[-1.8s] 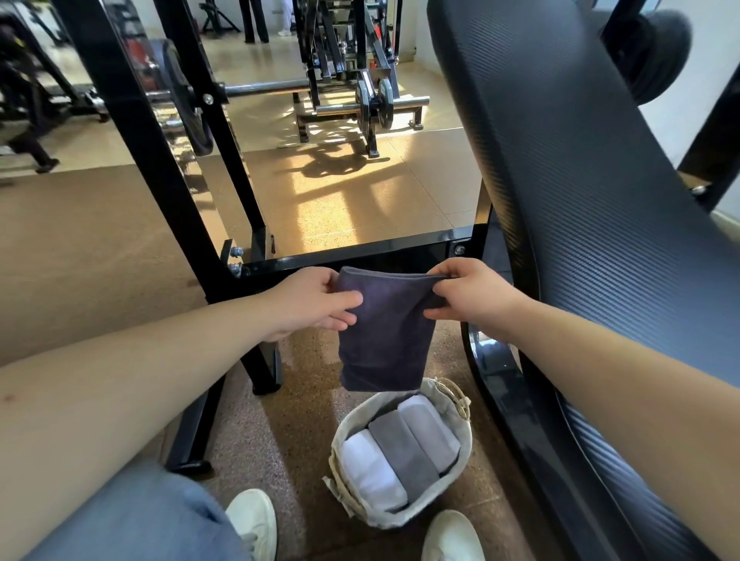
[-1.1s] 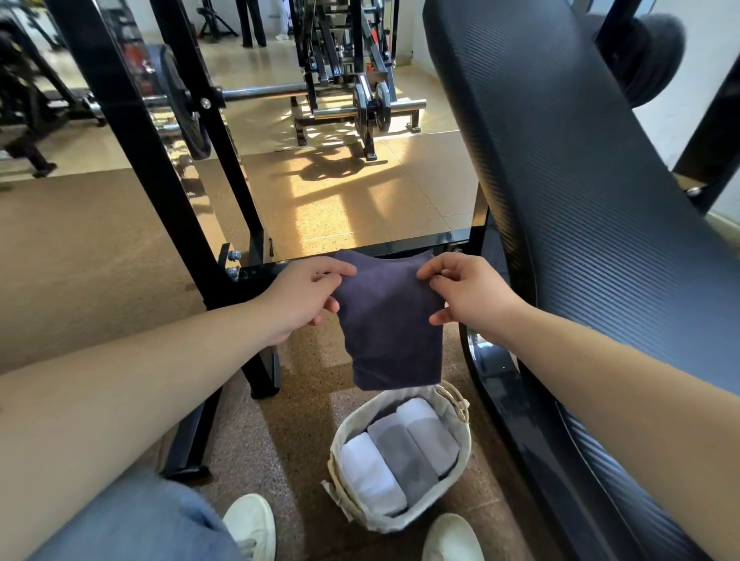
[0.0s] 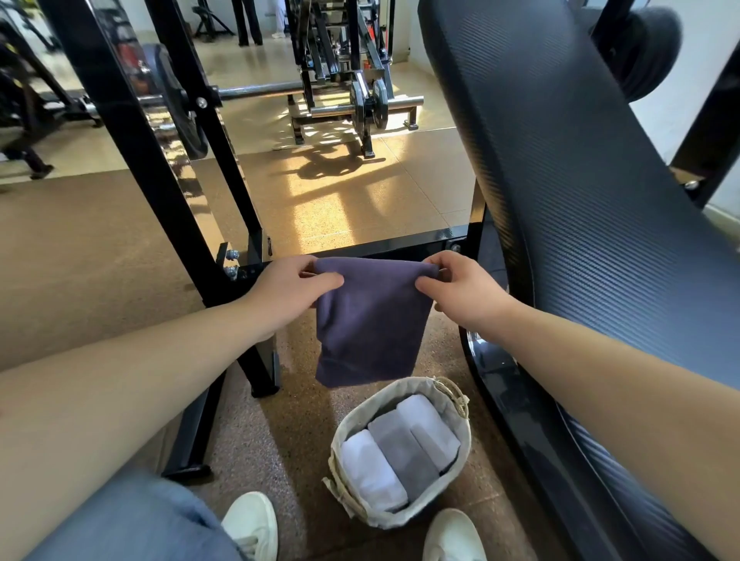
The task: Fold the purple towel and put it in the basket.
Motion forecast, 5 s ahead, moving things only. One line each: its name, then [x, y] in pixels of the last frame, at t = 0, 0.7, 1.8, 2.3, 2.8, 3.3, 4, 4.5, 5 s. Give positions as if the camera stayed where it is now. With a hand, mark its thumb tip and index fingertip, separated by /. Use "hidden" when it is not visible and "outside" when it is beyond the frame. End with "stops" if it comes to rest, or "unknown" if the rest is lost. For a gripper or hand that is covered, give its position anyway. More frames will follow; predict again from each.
purple towel: [372, 318] [373, 318] [378, 310] [378, 307] [365, 298] [375, 298] [376, 283] [372, 293] [375, 302]
left hand: [339, 276]/[338, 277] [319, 271]/[342, 275] [343, 294]/[354, 275] [343, 270]/[339, 258] [314, 258]/[340, 263] [350, 306]/[355, 258] [351, 286]/[343, 264] [336, 278]/[353, 275] [346, 297]/[346, 267]
right hand: [417, 277]/[415, 270] [426, 278]/[416, 274] [420, 287]/[406, 275] [423, 263]/[416, 259] [411, 277]/[405, 258] [406, 305]/[404, 249] [411, 276]/[412, 257] [395, 301]/[392, 254] [394, 308]/[392, 288]

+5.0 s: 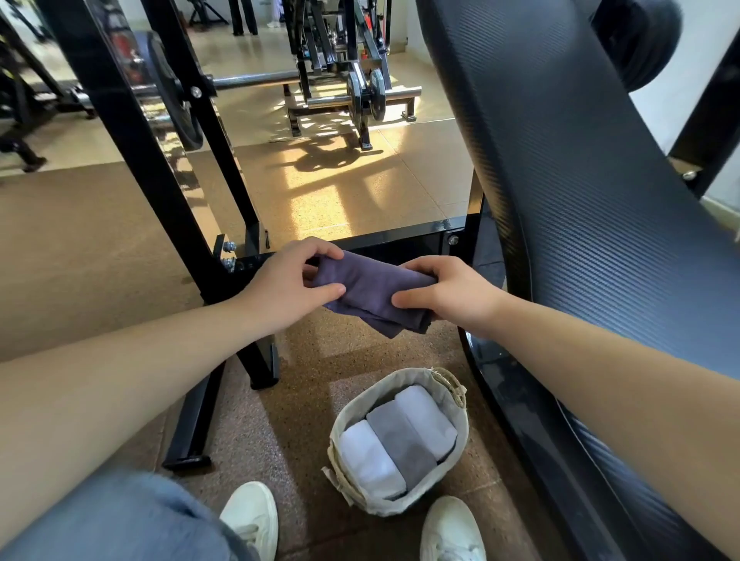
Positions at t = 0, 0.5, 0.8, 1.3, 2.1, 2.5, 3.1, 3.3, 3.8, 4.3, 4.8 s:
purple towel: [372, 291] [371, 292] [360, 289] [360, 274] [341, 258] [349, 269] [368, 290] [373, 325] [381, 424] [384, 448] [388, 460]
left hand: [343, 287]/[343, 257] [369, 257]/[363, 250] [377, 280]/[355, 249] [350, 264]/[352, 246] [328, 249]/[328, 225] [336, 256]/[332, 225] [360, 272]/[355, 249] [363, 285]/[352, 274] [359, 386]/[352, 373] [357, 446]/[367, 415] [368, 466]/[380, 440]
right hand: [392, 298]/[389, 278] [384, 266]/[376, 282] [393, 282]/[392, 248] [385, 306]/[382, 282] [383, 293]/[393, 297] [400, 292]/[381, 292] [372, 308]/[373, 267] [374, 340]/[380, 260] [390, 427]/[364, 373] [393, 448]/[367, 401] [398, 462]/[369, 416]

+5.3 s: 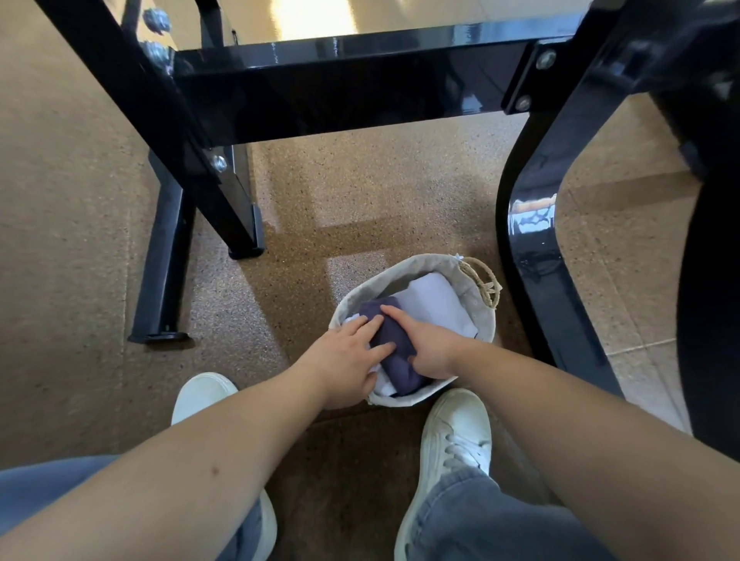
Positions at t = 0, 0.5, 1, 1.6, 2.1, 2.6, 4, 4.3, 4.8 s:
purple towel: [393, 347] [391, 346] [425, 358] stops
left hand: [379, 369]/[393, 337] [377, 372]/[392, 336] [372, 346]/[370, 327] [415, 248]/[435, 187] outside outside outside outside unknown
right hand: [410, 356]/[385, 300] [411, 361]/[384, 319] [413, 336]/[389, 296] [450, 213]/[466, 114] outside outside outside unknown

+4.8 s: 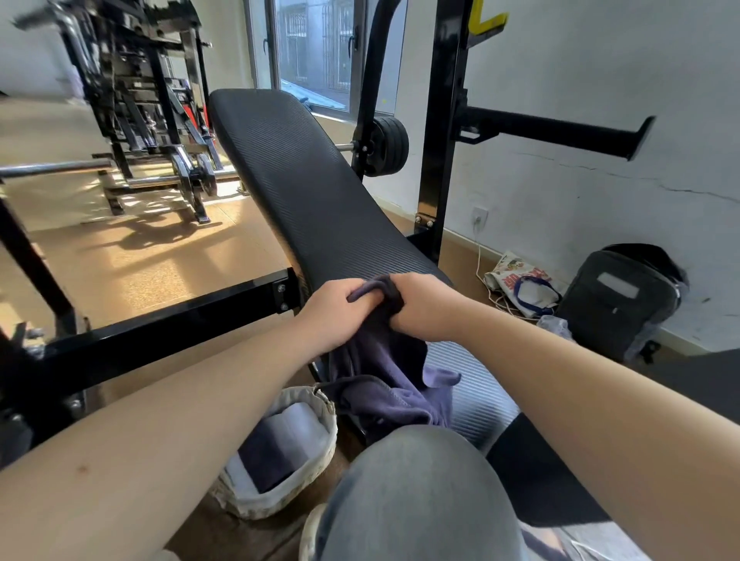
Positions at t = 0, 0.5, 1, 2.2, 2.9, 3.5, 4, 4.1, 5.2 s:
purple towel: [387, 368] [387, 345] [372, 325] [390, 261] [338, 253] [326, 236] [334, 222] [331, 221] [334, 235]
left hand: [379, 291]/[368, 310] [330, 231]/[332, 241] [291, 223]/[284, 216] [297, 128]/[269, 55] [267, 175]/[234, 123] [256, 162]/[240, 137] [248, 151]/[236, 137] [242, 146]/[235, 139] [288, 182]/[292, 162]
right hand: [399, 316]/[378, 310] [474, 320]/[468, 327] [472, 250]/[467, 238] [509, 113]/[515, 61] [384, 163]/[396, 120] [355, 164]/[358, 162] [346, 148]/[354, 127] [342, 151]/[347, 132] [348, 196]/[357, 178]

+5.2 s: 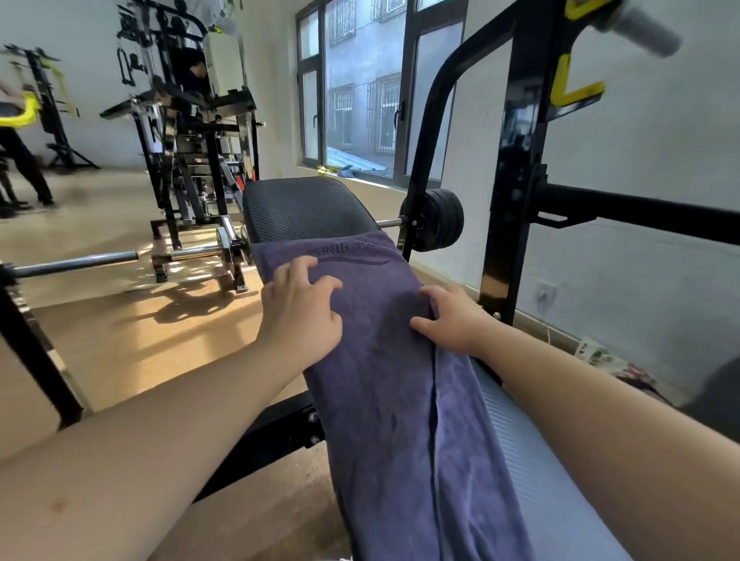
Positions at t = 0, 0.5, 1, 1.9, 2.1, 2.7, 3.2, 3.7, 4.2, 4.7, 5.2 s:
purple towel: [393, 393] [410, 426] [405, 446] [418, 449] [420, 451] [403, 415] [404, 397] [375, 343] [365, 321] [362, 333] [369, 329]
left hand: [330, 308]/[336, 278] [414, 438]/[430, 412] [415, 542]/[427, 492] outside outside [410, 503]/[396, 523] [333, 363]/[337, 376] [270, 290]/[271, 283] [254, 229]/[258, 237] [262, 248]/[263, 246] [264, 240]/[257, 239]
right hand: [410, 320]/[419, 290] [444, 460]/[424, 427] outside/[488, 528] outside/[604, 552] outside/[623, 558] [631, 477]/[583, 438] [560, 338]/[546, 332] [467, 265]/[464, 255] [420, 217]/[414, 220] [391, 247]/[389, 253] [411, 230]/[410, 222]

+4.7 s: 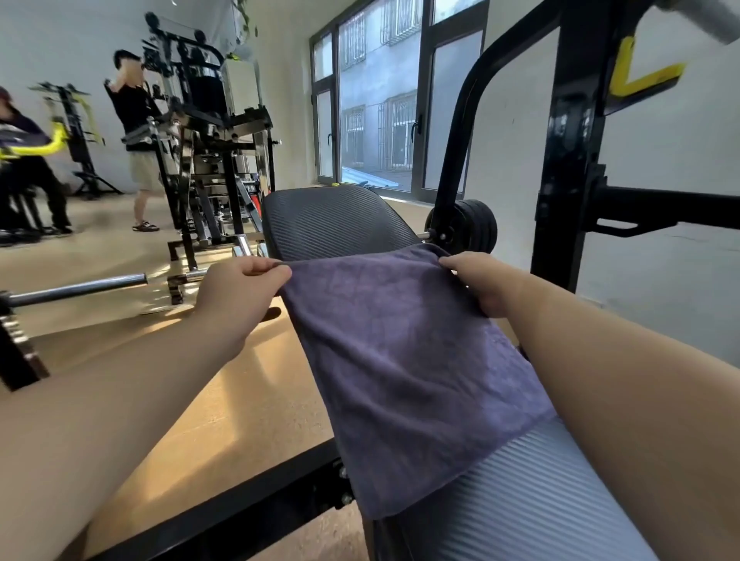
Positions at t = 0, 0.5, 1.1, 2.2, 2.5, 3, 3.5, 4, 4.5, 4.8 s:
purple towel: [407, 370] [419, 368] [395, 357] outside outside outside outside outside outside outside
left hand: [285, 268]/[286, 266] [289, 258]/[280, 258] [213, 198]/[209, 212] outside outside outside outside outside outside outside
right hand: [437, 263]/[433, 270] [467, 241]/[462, 233] [530, 177]/[522, 190] [355, 481]/[346, 442] [298, 544]/[290, 559] outside outside outside outside outside

